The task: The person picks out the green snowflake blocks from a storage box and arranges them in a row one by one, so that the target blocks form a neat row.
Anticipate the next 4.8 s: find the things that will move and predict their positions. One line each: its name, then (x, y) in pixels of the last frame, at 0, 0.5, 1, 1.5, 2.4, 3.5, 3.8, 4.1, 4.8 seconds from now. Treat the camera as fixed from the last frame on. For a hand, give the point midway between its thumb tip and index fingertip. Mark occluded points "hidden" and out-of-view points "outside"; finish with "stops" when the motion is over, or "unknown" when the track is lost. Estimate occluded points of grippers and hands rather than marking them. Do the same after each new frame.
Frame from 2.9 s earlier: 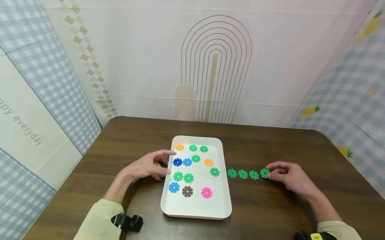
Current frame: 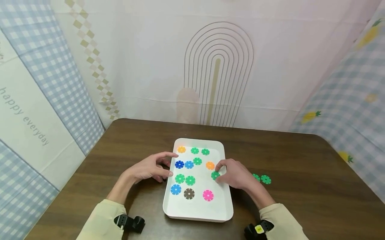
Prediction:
green snowflake block: (215, 175) (215, 177) (214, 178) (212, 180) (217, 171) (266, 168) (278, 174) (278, 178) (276, 180)
right hand: (217, 177) (217, 178) (216, 179) (214, 180) (221, 169) (270, 168) (282, 173) (281, 178) (280, 180)

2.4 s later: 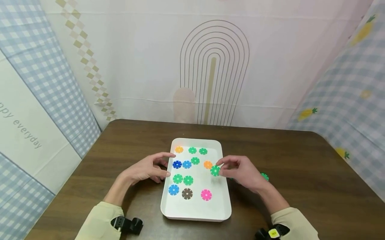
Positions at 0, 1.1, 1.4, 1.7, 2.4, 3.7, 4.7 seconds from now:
green snowflake block: (215, 171) (264, 166) (276, 172) (277, 176) (274, 178) stops
right hand: (219, 169) (268, 166) (279, 171) (279, 176) (278, 178) (207, 168) (190, 179)

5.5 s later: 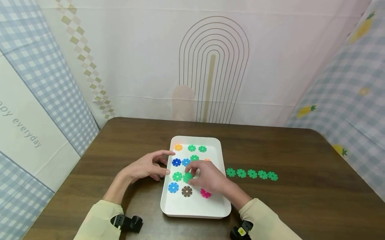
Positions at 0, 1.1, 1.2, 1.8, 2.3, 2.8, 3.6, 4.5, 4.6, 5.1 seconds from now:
green snowflake block: (188, 177) (189, 174) (190, 173) (209, 170) (232, 171) (244, 173) (266, 169) (282, 173) stops
right hand: (188, 178) (190, 174) (192, 173) (211, 169) (234, 171) (247, 173) (267, 168) (283, 171) stops

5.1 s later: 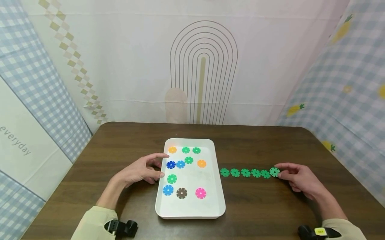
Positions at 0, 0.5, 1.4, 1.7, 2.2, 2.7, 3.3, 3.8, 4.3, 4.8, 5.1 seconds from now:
right hand: (276, 170) (280, 166) (223, 151) (202, 162) (183, 170) (177, 175) (175, 175) (176, 177) stops

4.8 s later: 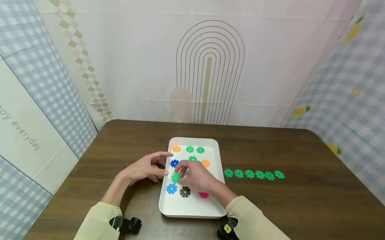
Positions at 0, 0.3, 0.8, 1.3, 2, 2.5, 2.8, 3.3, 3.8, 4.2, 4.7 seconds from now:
green snowflake block: (176, 177) (175, 178) (175, 178) (179, 171) (199, 170) (234, 167) (268, 168) (290, 170) (290, 175) stops
right hand: (178, 178) (177, 178) (178, 177) (182, 170) (201, 169) (236, 168) (269, 167) (291, 169) (292, 174) (292, 175) (292, 156)

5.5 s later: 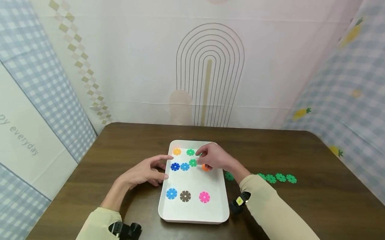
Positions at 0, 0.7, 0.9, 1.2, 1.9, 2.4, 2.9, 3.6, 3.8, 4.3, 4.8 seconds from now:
green snowflake block: (192, 163) (193, 163) (193, 165) (193, 165) (190, 164) (203, 164) (243, 166) (301, 174) (302, 177) stops
right hand: (197, 160) (195, 164) (196, 165) (197, 164) (194, 162) (208, 161) (248, 165) (304, 172) (304, 176) (306, 178) (294, 162)

